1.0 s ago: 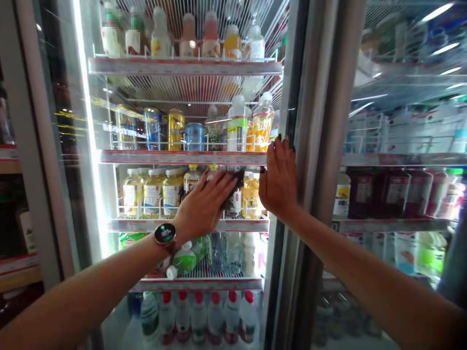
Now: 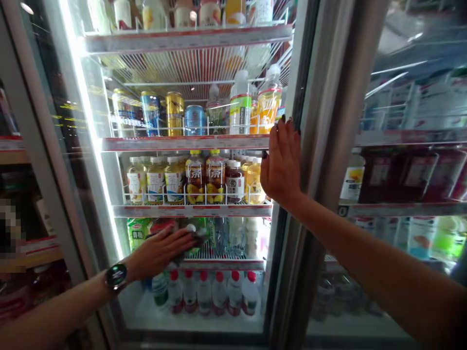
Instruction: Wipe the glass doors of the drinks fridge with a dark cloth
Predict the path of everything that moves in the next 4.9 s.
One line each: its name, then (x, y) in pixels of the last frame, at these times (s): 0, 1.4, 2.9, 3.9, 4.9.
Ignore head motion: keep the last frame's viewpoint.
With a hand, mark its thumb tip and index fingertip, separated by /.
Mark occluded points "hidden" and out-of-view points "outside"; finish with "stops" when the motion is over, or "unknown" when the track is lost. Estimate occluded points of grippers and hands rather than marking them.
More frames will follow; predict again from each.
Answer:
dark cleaning cloth: (187, 242) (232, 231) (196, 280) (128, 194) (122, 231)
left hand: (172, 250)/(194, 239) (215, 244)/(235, 229) (186, 286)/(203, 276) (136, 216)/(132, 194) (134, 245)/(121, 228)
right hand: (265, 158)/(272, 124) (265, 157)/(271, 125) (229, 251)/(233, 234) stops

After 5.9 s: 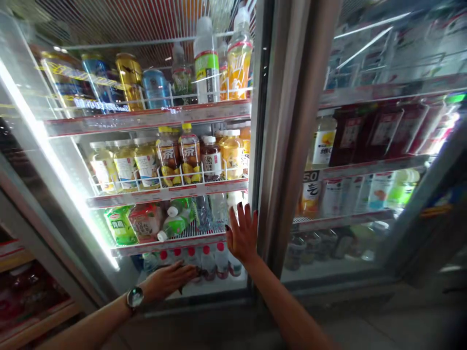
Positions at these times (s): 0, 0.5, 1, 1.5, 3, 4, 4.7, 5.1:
dark cleaning cloth: (188, 278) (222, 229) (226, 175) (212, 273) (130, 112) (108, 169) (128, 134) (178, 164)
left hand: (178, 276)/(195, 271) (206, 238)/(223, 227) (210, 202)/(234, 185) (202, 267)/(220, 273) (82, 185)/(53, 159) (69, 188)/(48, 162) (93, 193)/(68, 169) (134, 205)/(126, 183)
right hand: (229, 226)/(231, 210) (226, 237)/(241, 218) (236, 232)/(257, 203) (225, 231)/(244, 202) (132, 117)/(114, 108) (109, 186)/(75, 170) (129, 158)/(84, 134) (172, 185)/(140, 185)

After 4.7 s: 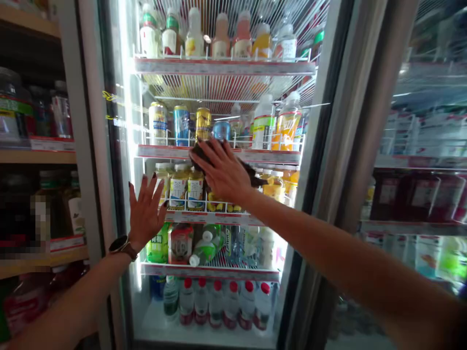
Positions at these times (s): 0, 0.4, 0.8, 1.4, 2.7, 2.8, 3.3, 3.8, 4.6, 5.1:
dark cleaning cloth: (215, 163) (244, 193) (244, 203) (269, 198) (214, 172) (195, 206) (189, 186) (204, 273) (209, 195) (230, 216)
left hand: (166, 204)/(163, 182) (198, 222)/(204, 201) (206, 216)/(210, 196) (207, 219)/(211, 199) (161, 232)/(161, 215) (162, 235)/(163, 218) (158, 236)/(164, 219) (156, 236)/(161, 220) (156, 241)/(159, 221) (197, 235)/(210, 218)
right hand: (205, 181)/(187, 159) (232, 210)/(211, 205) (235, 219)/(219, 203) (263, 210)/(254, 192) (205, 194)/(192, 172) (191, 221)/(176, 203) (195, 205)/(174, 195) (199, 277)/(178, 287) (214, 204)/(190, 204) (227, 227)/(207, 223)

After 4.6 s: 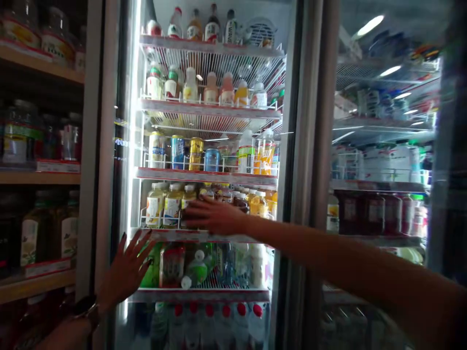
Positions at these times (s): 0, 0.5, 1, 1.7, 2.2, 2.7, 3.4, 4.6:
dark cleaning cloth: (203, 213) (222, 233) (247, 157) (196, 143) (238, 95) (198, 124) (240, 160) (244, 265)
left hand: (152, 259)/(156, 239) (192, 251)/(204, 234) (202, 218)/(215, 202) (170, 179)/(172, 156) (168, 180)/(166, 157) (168, 183)/(171, 161) (173, 182)/(178, 163) (200, 272)/(203, 253)
right hand: (207, 222)/(186, 221) (220, 244)/(201, 240) (245, 173)/(235, 153) (195, 159)/(184, 139) (230, 108)/(228, 87) (200, 139)/(188, 121) (233, 175)/(230, 152) (242, 276)/(238, 258)

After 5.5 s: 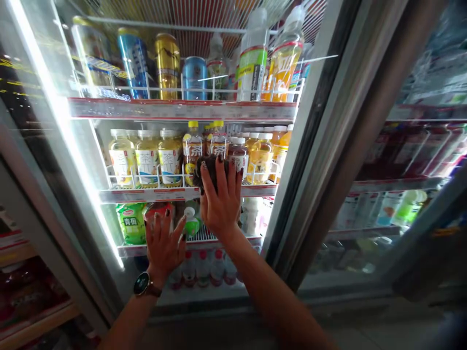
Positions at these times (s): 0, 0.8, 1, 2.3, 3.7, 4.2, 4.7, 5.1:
dark cleaning cloth: (212, 172) (202, 224) (208, 264) (240, 259) (201, 262) (191, 229) (155, 198) (174, 254)
left hand: (183, 234)/(183, 219) (179, 235)/(182, 220) (179, 235)/(182, 220) (180, 235)/(183, 220) (178, 236)/(182, 220) (180, 242)/(173, 221) (158, 232)/(147, 193) (181, 247)/(158, 230)
right hand: (203, 194)/(200, 167) (198, 240)/(189, 224) (210, 268)/(196, 258) (240, 264)/(241, 252) (200, 270)/(188, 256) (191, 245)/(179, 228) (159, 215)/(149, 192) (209, 249)/(203, 232)

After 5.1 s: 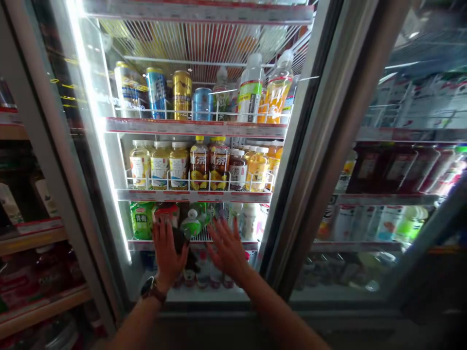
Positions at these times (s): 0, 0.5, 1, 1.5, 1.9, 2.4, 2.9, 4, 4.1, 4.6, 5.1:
dark cleaning cloth: (179, 245) (171, 266) (168, 225) (123, 190) (152, 239) (183, 241) (196, 202) (206, 173) (211, 202) (200, 199) (184, 223)
left hand: (185, 241)/(167, 223) (180, 257)/(180, 243) (173, 226)/(168, 211) (127, 195)/(113, 174) (153, 233)/(156, 217) (182, 251)/(196, 243) (199, 213)/(212, 201) (208, 199)/(227, 187) (210, 213)/(227, 204) (195, 218)/(217, 214) (174, 234)/(192, 245)
right hand: (209, 245)/(204, 227) (223, 219)/(221, 200) (218, 229)/(219, 212) (222, 229)/(220, 214) (226, 231)/(223, 215) (238, 231)/(240, 215) (238, 235)/(238, 218) (242, 222)/(247, 203) unknown

